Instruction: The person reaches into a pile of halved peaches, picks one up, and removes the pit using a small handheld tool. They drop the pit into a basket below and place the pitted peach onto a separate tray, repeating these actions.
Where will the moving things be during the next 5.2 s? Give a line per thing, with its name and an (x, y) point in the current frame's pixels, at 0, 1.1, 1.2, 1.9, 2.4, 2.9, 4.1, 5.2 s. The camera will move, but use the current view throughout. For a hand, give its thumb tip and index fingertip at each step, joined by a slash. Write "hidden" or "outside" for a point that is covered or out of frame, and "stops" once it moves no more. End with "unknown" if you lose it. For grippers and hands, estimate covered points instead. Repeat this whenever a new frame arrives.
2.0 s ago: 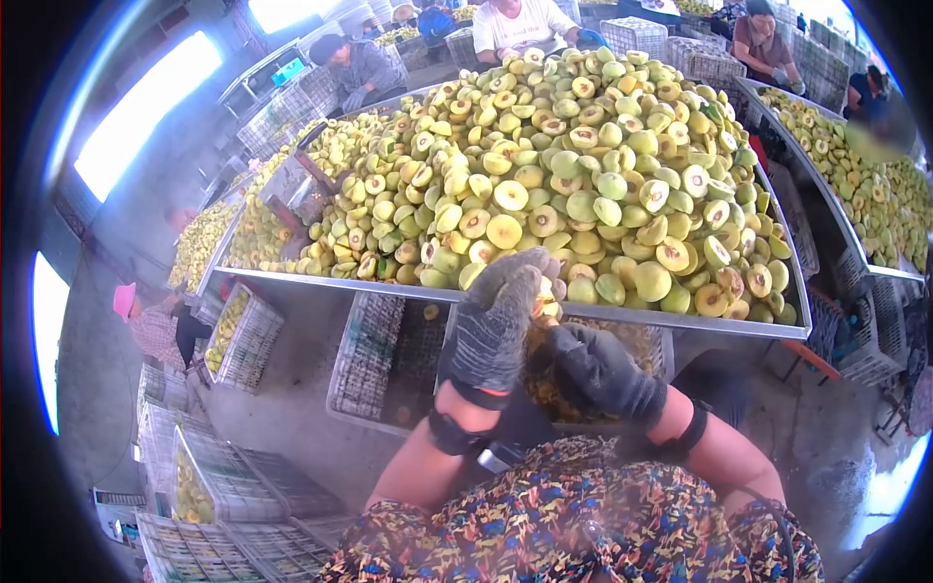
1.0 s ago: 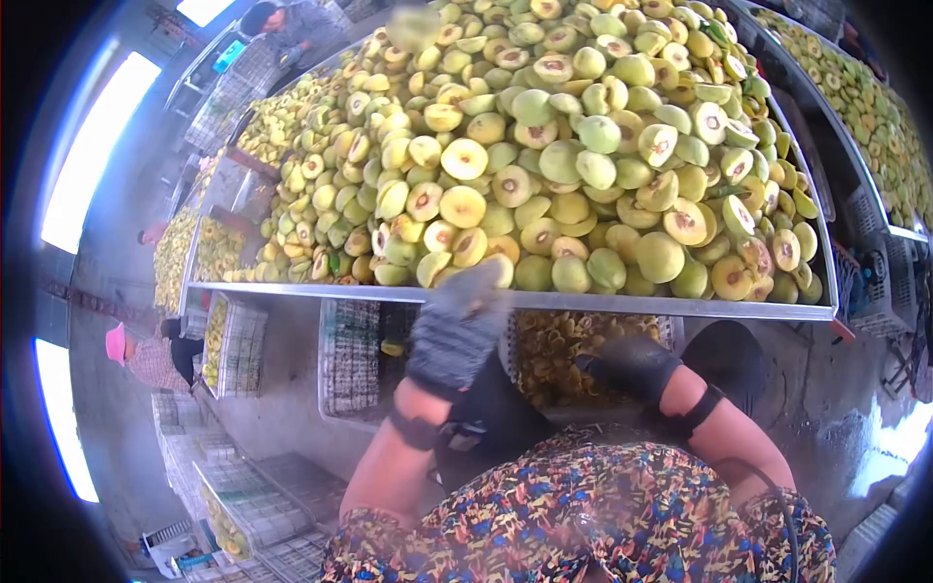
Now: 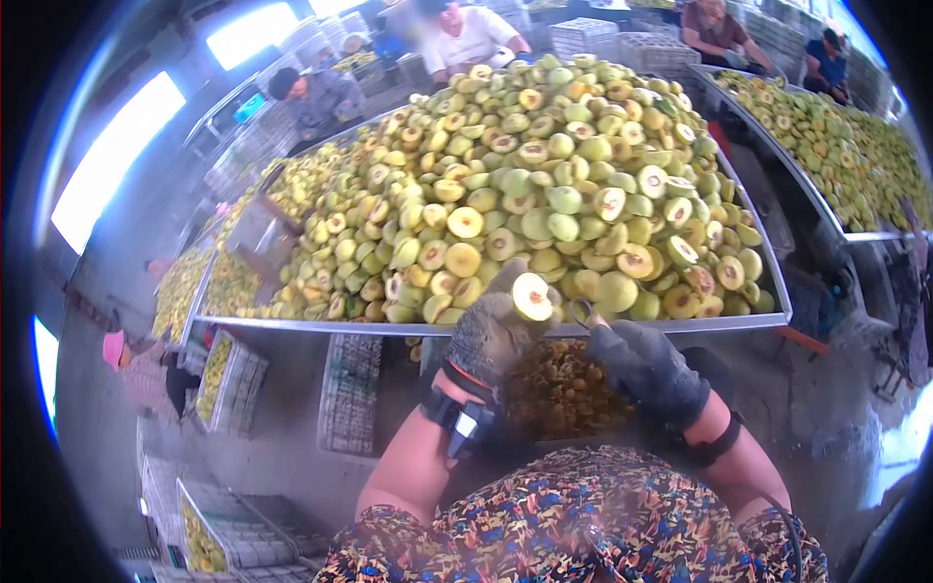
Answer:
wooden-handled pitting tool: (596, 322) (521, 379) (533, 383) (566, 323) (508, 324) (515, 381) (527, 319) (505, 355)
peach half: (531, 297) (505, 338) (456, 332) hidden hidden hidden hidden hidden
peach half: (462, 259) (462, 259) (462, 259) (485, 250) (496, 314) (447, 333) hidden hidden
left hand: (511, 294)/(525, 264) (476, 305)/(503, 310) (426, 306)/(449, 304) (487, 248)/(477, 230) (452, 291)/(476, 279) (450, 306)/(455, 311) (493, 296)/(500, 282) (490, 299)/(508, 299)
right hand: (601, 334)/(599, 357) (533, 418)/(504, 376) (538, 398)/(525, 396) (558, 339)/(558, 331) (506, 329)/(514, 345) (519, 399)/(505, 388) (528, 330)/(530, 338) (516, 411)/(491, 351)

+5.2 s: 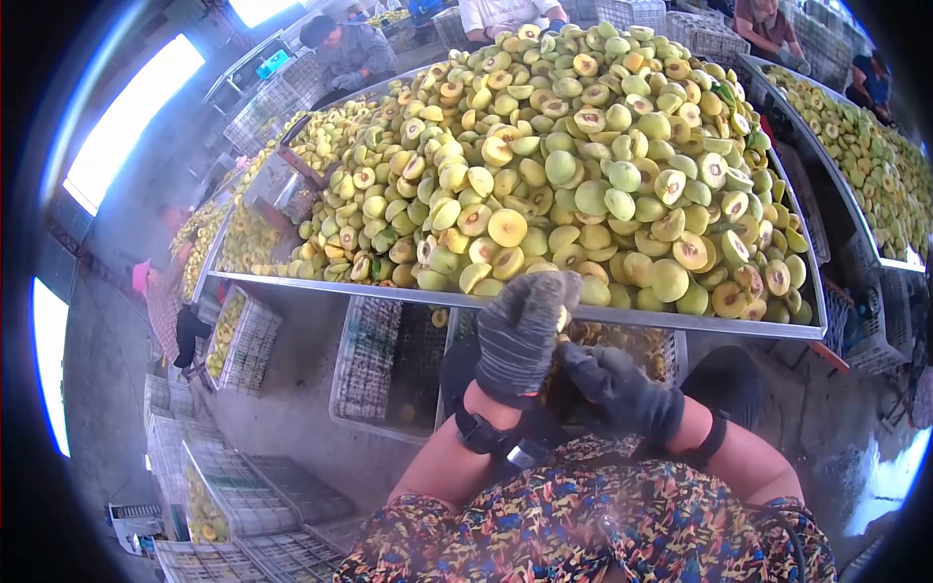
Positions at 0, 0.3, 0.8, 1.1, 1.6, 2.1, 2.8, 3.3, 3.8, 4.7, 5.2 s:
wooden-handled pitting tool: (563, 345) (563, 375) (582, 360) (589, 354) (554, 298) (567, 325) (549, 336) (549, 346) (559, 336) (579, 309) (589, 294)
peach half: (560, 316) (553, 342) hidden hidden hidden hidden hidden hidden hidden hidden hidden
peach half: hidden hidden hidden (455, 154) (524, 287) (545, 309) (526, 322) (534, 324) (554, 309) hidden hidden
left hand: (556, 283)/(573, 284) (549, 305)/(575, 319) (412, 289)/(387, 269) (464, 183)/(464, 162) (485, 264)/(511, 252) (519, 277)/(533, 269) (485, 287)/(524, 282) (534, 269)/(556, 301) (577, 307)/(573, 288) (418, 275)/(403, 257) (502, 208)/(500, 172)
right hand: (566, 407)/(551, 342) (577, 407)/(547, 366) (597, 378)/(606, 371) (589, 367)/(592, 341) (557, 311)/(558, 312) (563, 336)/(580, 326) (548, 352)/(563, 336) (550, 358)/(546, 375) (558, 361)/(546, 352) (590, 381)/(580, 376) (586, 310)/(580, 308)

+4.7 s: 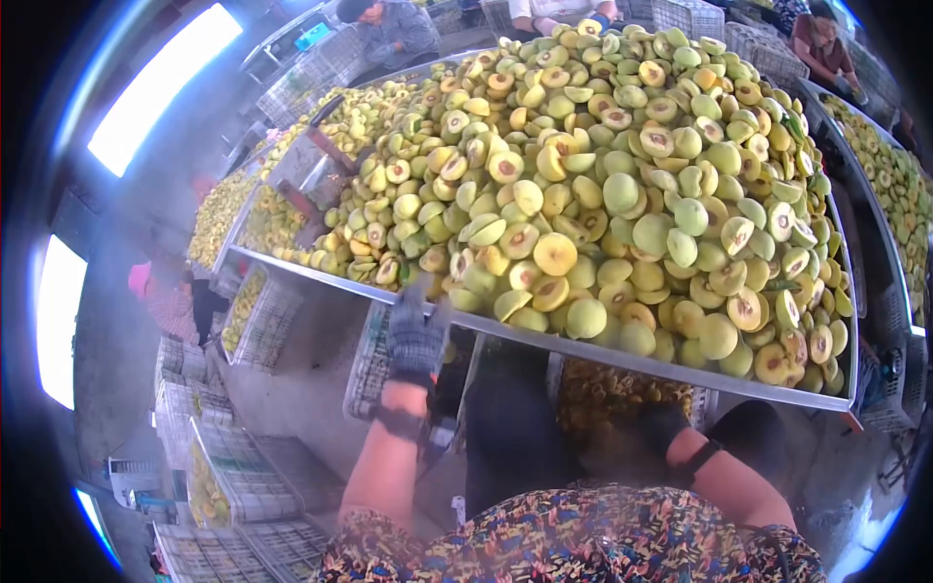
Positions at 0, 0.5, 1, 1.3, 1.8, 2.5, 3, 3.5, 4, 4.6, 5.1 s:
wooden-handled pitting tool: (626, 374) (639, 359) (632, 374) (614, 387) (596, 424) (642, 379) (619, 365) (637, 371) (652, 376) (618, 379) (603, 398)
peach half: hidden (554, 222) (616, 355) (601, 366) (584, 380) hidden hidden hidden hidden hidden hidden
peach half: hidden hidden hidden hidden hidden (554, 192) (601, 343) hidden hidden hidden hidden
peach half: hidden hidden hidden hidden hidden hidden hidden hidden (583, 184) (602, 358) (612, 375)
left hand: (450, 297)/(435, 275) (556, 245)/(558, 199) (599, 333)/(630, 317) (573, 330)/(608, 322) (541, 341)/(579, 340) (554, 190)/(556, 178) (565, 305)/(599, 298) (465, 341)/(473, 344) (585, 211)/(584, 177) (589, 339)/(604, 317) (611, 351)/(621, 349)
right hand: (616, 418)/(605, 409) (634, 380)/(627, 370) (628, 393)/(625, 382) (611, 411)/(610, 380) (602, 456)/(575, 420) (635, 400)/(629, 387) (614, 384)/(610, 385) (611, 458)/(598, 442) (647, 388)/(638, 374) (617, 395)/(609, 387) (596, 475)/(587, 409)

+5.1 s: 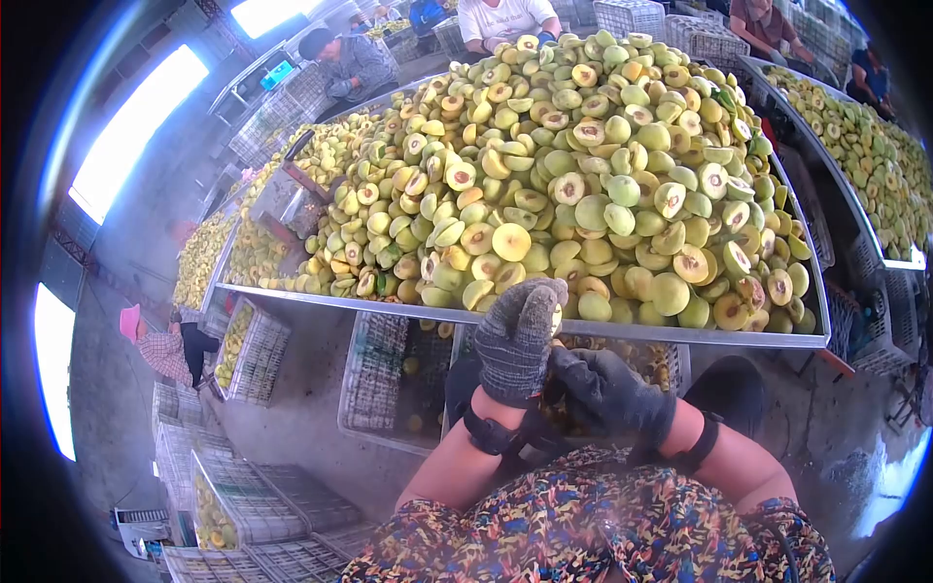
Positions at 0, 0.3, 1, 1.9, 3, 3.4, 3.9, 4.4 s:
wooden-handled pitting tool: (557, 347) (564, 377) (615, 359) (562, 346) (602, 392) (598, 370) (674, 330) (708, 273)
peach half: (554, 316) (554, 338) hidden hidden hidden hidden hidden hidden
peach half: hidden hidden (565, 244) (526, 318) hidden hidden hidden hidden
peach half: hidden hidden hidden hidden hidden (557, 359) (580, 382) (594, 397)
left hand: (547, 294)/(559, 295) (528, 309)/(559, 319) (573, 252)/(563, 237) (499, 295)/(522, 271) (551, 276)/(534, 254) (408, 328)/(401, 314) (581, 395)/(577, 392) (587, 392)/(589, 383)
right hand: (562, 418)/(546, 361) (576, 374)/(547, 381) (618, 389)/(629, 376) (570, 391)/(559, 374) (598, 401)/(612, 407) (605, 381)/(607, 383) (670, 336)/(672, 346) (705, 278)/(689, 297)

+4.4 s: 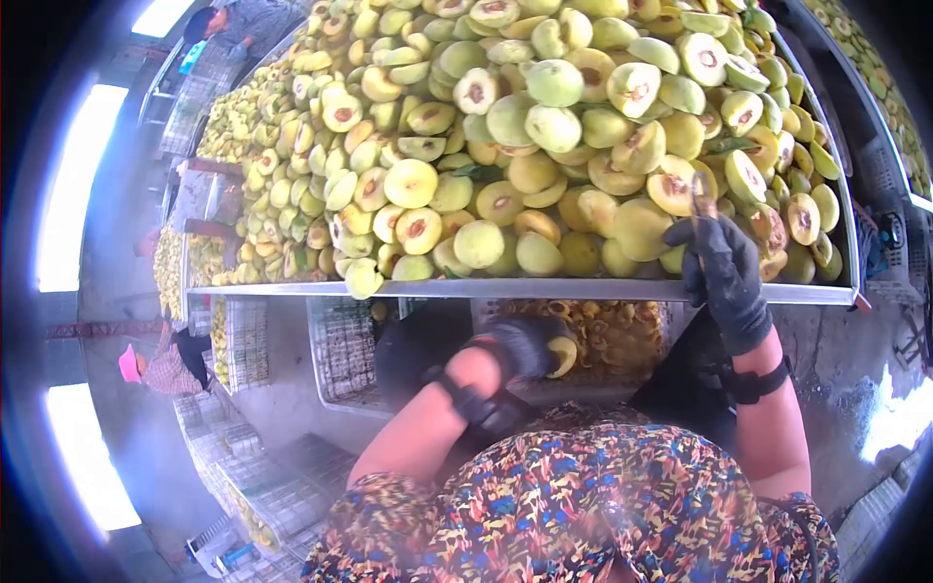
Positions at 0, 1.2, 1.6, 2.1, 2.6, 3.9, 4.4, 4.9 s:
wooden-handled pitting tool: (704, 208) (507, 360) (518, 373) (515, 376) (525, 353) (491, 442) (482, 445) (521, 388)
peach half: (560, 354) (470, 345) (484, 358) (494, 343) (497, 342) (465, 400) (447, 431) (354, 359)
left hand: (550, 349)/(554, 334) (482, 348)/(483, 295) (423, 313)/(487, 306) (439, 279)/(504, 311) (493, 345)/(499, 293) (452, 392)/(477, 359) (433, 421)/(463, 400) (349, 345)/(336, 332)
right hand: (700, 220)/(675, 242) (518, 390)/(512, 356) (523, 398)/(541, 371) (509, 408)/(535, 375) (516, 390)/(542, 364) (483, 467)/(479, 439) (482, 467)/(474, 450) (569, 379)/(568, 367)

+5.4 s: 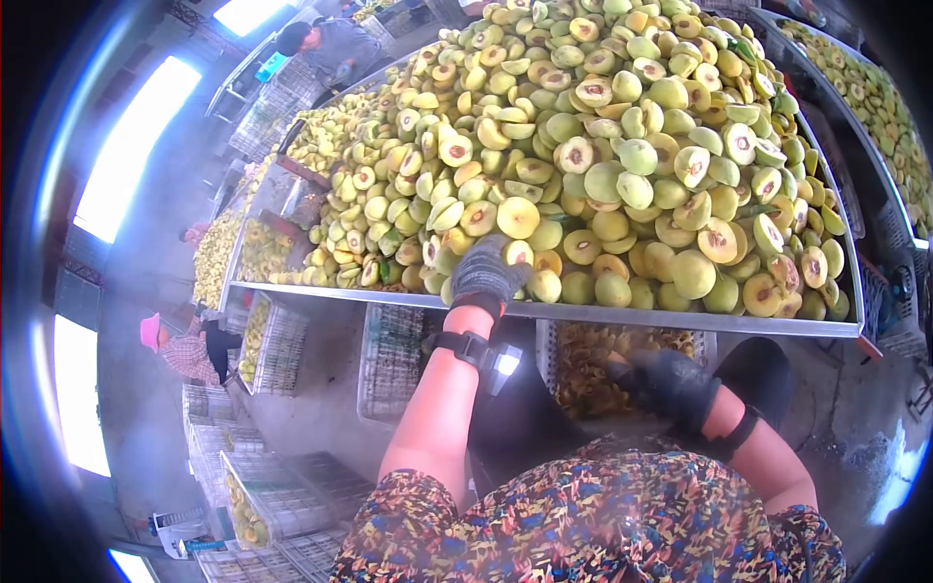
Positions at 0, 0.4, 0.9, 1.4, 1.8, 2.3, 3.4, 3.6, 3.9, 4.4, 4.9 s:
wooden-handled pitting tool: (617, 359) (595, 342) (563, 357) (569, 412) (577, 380) (617, 353) (551, 375) (549, 372) (559, 362) (552, 374) (550, 381)
peach half: (516, 255) (538, 301) (544, 337) (551, 365) (457, 354) hidden hidden hidden hidden hidden hidden
yellow peach half: (518, 217) (518, 217) (518, 217) (518, 217) (518, 217) (521, 211) (529, 352) (527, 352) (539, 348) (527, 350) (522, 369)
left hand: (526, 264)/(506, 248) (538, 296)/(528, 260) (507, 316)/(538, 283) (543, 333)/(564, 319) (455, 331)/(453, 312) (529, 221)/(504, 196) (471, 328)/(515, 298) (468, 329)/(516, 301) (530, 334)/(537, 308) (475, 319)/(524, 304) (467, 333)/(519, 318)
right hand: (613, 372)/(627, 378) (598, 364)/(592, 343) (557, 372)/(562, 390) (564, 406)/(553, 415) (585, 396)/(573, 397) (615, 364)/(622, 371) (549, 399)/(571, 385) (547, 397)/(568, 378) (558, 384)/(586, 371) (548, 395)/(560, 366) (543, 405)/(561, 380)

